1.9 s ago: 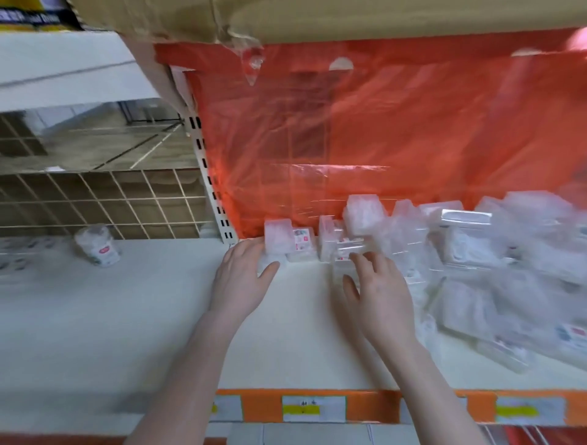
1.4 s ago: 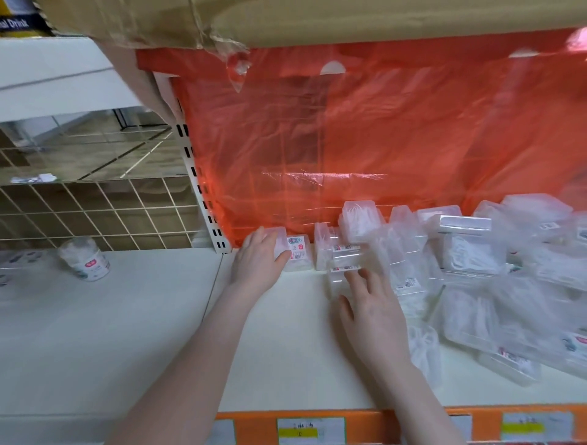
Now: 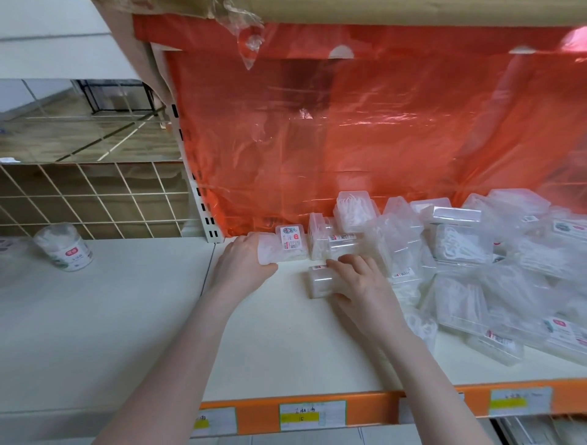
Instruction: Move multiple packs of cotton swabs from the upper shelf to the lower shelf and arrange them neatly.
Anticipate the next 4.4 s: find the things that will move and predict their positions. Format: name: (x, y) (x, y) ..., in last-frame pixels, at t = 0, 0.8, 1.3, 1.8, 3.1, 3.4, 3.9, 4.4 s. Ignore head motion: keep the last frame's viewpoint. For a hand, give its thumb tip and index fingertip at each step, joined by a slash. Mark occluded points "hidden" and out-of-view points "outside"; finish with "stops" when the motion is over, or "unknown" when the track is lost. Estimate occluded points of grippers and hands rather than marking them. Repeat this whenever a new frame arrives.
clear rectangular swab box: (266, 248) (259, 253) (227, 304) (103, 364) outside outside outside outside
round clear swab jar: (327, 281) (326, 281) (314, 298) (229, 328) (51, 292) (72, 270) (58, 273) (64, 270)
left hand: (272, 261)/(263, 236) (263, 271)/(250, 242) (240, 316)/(214, 268) (125, 371)/(92, 311) outside outside outside outside
right hand: (341, 309)/(332, 270) (330, 297)/(333, 257) (313, 303)/(314, 263) (224, 337)/(221, 291) (51, 296)/(48, 261) (73, 276)/(67, 246) (32, 276)/(67, 238) (77, 262)/(54, 250)

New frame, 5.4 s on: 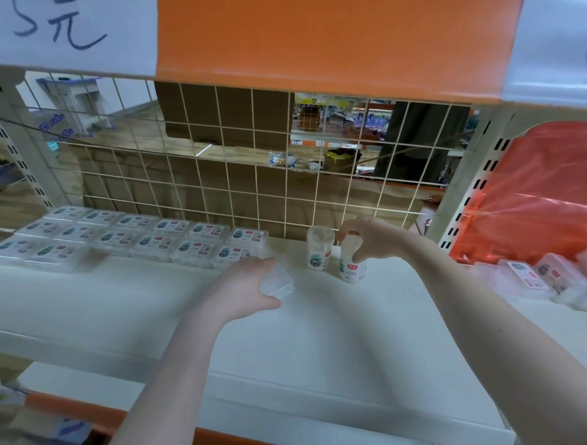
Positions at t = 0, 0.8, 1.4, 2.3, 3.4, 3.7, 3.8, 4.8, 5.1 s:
clear rectangular swab box: (275, 283) (279, 282) (277, 282) (275, 289) (13, 342) (13, 319) (27, 308) (89, 289) (74, 286)
left hand: (283, 296)/(278, 251) (286, 293)/(283, 249) (284, 295)/(281, 249) (283, 301)/(277, 255) (18, 365)/(34, 296) (13, 339)/(34, 277) (26, 329)/(46, 269) (80, 307)/(104, 267) (80, 272)/(100, 259)
right hand: (357, 258)/(338, 234) (357, 253)/(344, 231) (360, 250)/(336, 229) (356, 242)/(346, 221) (153, 328)/(161, 305) (131, 309)/(143, 288) (137, 300)/(149, 280) (158, 296)/(162, 288) (167, 304)/(167, 285)

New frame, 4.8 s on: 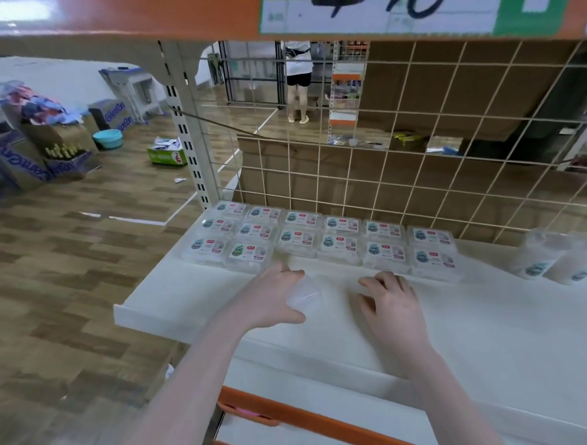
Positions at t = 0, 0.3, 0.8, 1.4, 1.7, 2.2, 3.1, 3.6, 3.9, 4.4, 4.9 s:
clear rectangular swab box: (302, 295) (294, 292) (297, 283) (289, 295) (294, 292) (299, 299) (296, 265) (298, 263) (298, 261) (289, 266) (289, 266)
left hand: (305, 314)/(305, 270) (302, 278)/(308, 263) (303, 277)/(301, 258) (303, 281)/(312, 265) (310, 299)/(297, 266) (311, 308)/(315, 273) (314, 273)/(297, 248) (308, 289)/(288, 270) (312, 286)/(291, 271) (315, 280)/(307, 250) (413, 339)/(407, 291)
right hand: (365, 303)/(366, 294) (366, 311)/(365, 291) (364, 302)/(363, 288) (366, 301)/(363, 287) (365, 301)/(364, 288) (367, 301)/(364, 288) (365, 301)/(364, 288) (366, 306)/(364, 290) (373, 317)/(378, 296) (426, 349)/(447, 333) outside

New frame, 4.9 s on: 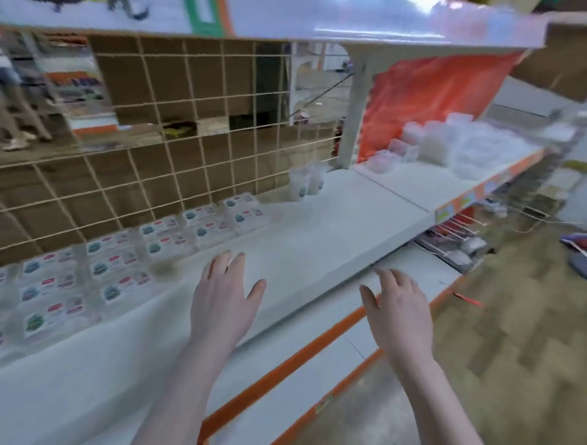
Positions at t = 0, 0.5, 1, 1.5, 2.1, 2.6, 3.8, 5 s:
clear rectangular swab box: hidden (470, 171) (470, 171) (470, 171) (470, 171) (463, 172) (446, 170) (450, 170)
clear rectangular swab box: (380, 163) (380, 163) (380, 163) (380, 163) (380, 163) (380, 163) (382, 164) (405, 181)
left hand: (262, 270)/(242, 243) (438, 238)/(414, 213) (484, 206)/(464, 187) (460, 165)/(442, 153) (455, 179)/(435, 173) (460, 177)/(440, 171) (403, 163)/(385, 155) (425, 182)/(408, 173)
right hand: (365, 290)/(378, 275) (509, 273)/(531, 262) (540, 233)/(556, 223) (503, 179)/(508, 175) (474, 177)/(472, 172) (468, 177)/(458, 163) (453, 175)/(443, 163) (458, 171)/(451, 167)

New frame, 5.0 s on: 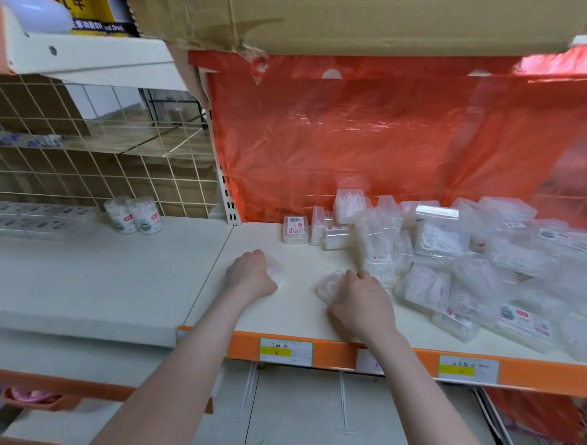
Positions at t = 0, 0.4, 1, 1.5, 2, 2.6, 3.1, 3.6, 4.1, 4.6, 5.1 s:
clear rectangular swab box: (334, 288) (347, 297) (299, 335) (39, 382) outside outside outside outside outside outside outside
clear rectangular swab box: (270, 270) (271, 293) (211, 348) outside outside outside outside outside outside outside outside
left hand: (266, 283)/(259, 259) (274, 317)/(272, 264) (213, 381)/(211, 312) outside outside outside outside outside outside outside outside
right hand: (342, 296)/(345, 283) (352, 308)/(356, 285) (311, 344)/(309, 319) (48, 393)/(58, 354) outside outside outside outside outside outside outside

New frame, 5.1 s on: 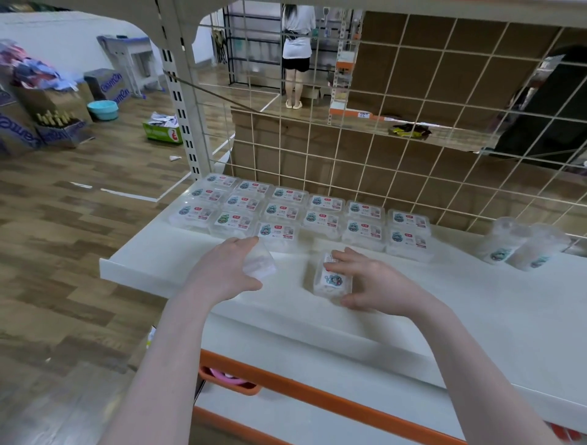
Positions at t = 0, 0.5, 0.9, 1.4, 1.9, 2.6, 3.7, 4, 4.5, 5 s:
clear rectangular swab box: (333, 276) (323, 255) (317, 243) stops
clear rectangular swab box: (259, 262) (255, 262) (258, 263) (256, 265) (286, 273) (399, 302) (380, 279) (373, 265) (371, 256) (380, 256)
left hand: (258, 281)/(258, 231) (254, 280)/(254, 230) (258, 279)/(261, 230) (255, 282)/(263, 233) (286, 291)/(299, 240) (399, 316)/(402, 276) (388, 288)/(384, 254) (381, 272)/(382, 247) (377, 265)/(378, 246) (400, 271)/(385, 255)
right hand: (336, 299)/(322, 259) (333, 281)/(334, 256) (330, 251)/(327, 237) (332, 264)/(330, 247) (383, 285)/(390, 272) (445, 308)/(451, 294) (447, 305)/(451, 292) (453, 303)/(451, 292) (454, 305)/(453, 295) (499, 318)/(513, 305)

